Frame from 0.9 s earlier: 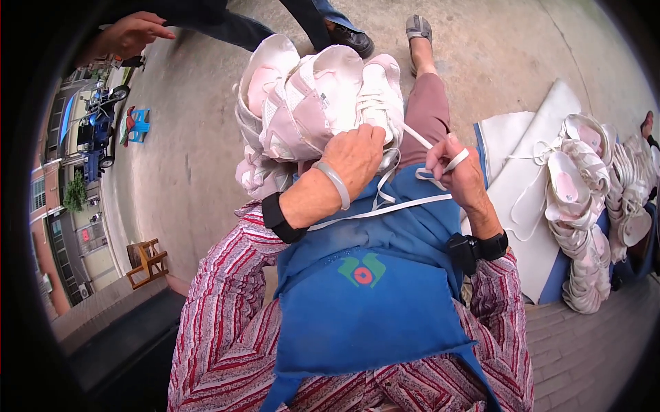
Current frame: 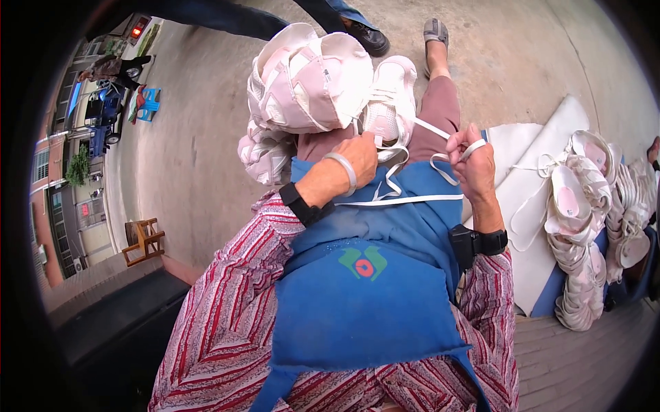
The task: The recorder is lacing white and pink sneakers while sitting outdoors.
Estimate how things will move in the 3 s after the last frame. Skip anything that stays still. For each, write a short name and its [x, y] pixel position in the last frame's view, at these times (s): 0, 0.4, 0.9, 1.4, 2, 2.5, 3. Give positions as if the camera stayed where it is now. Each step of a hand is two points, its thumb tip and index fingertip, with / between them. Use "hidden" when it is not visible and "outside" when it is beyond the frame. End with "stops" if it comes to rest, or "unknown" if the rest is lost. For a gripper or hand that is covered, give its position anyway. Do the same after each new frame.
white and pink sneaker with laces: [391, 105] [391, 101] [390, 102] [390, 100] [379, 85] [388, 102] [381, 95]
stack of white and pink sneaker uppers: [307, 82] [307, 82] [307, 82] [301, 76] [289, 94] [272, 132] [272, 123]
left hand: [370, 158]/[364, 147] [377, 141]/[371, 137] [381, 139]/[371, 137] [363, 110]/[367, 81] [321, 165]/[317, 156] [320, 199]/[320, 186] [354, 173]/[355, 158]
right hand: [475, 123]/[449, 147] [476, 133]/[450, 158] [456, 124]/[438, 149] [391, 132]/[392, 146] [369, 117]/[361, 108] [376, 114]/[376, 112] [383, 110]/[380, 102]

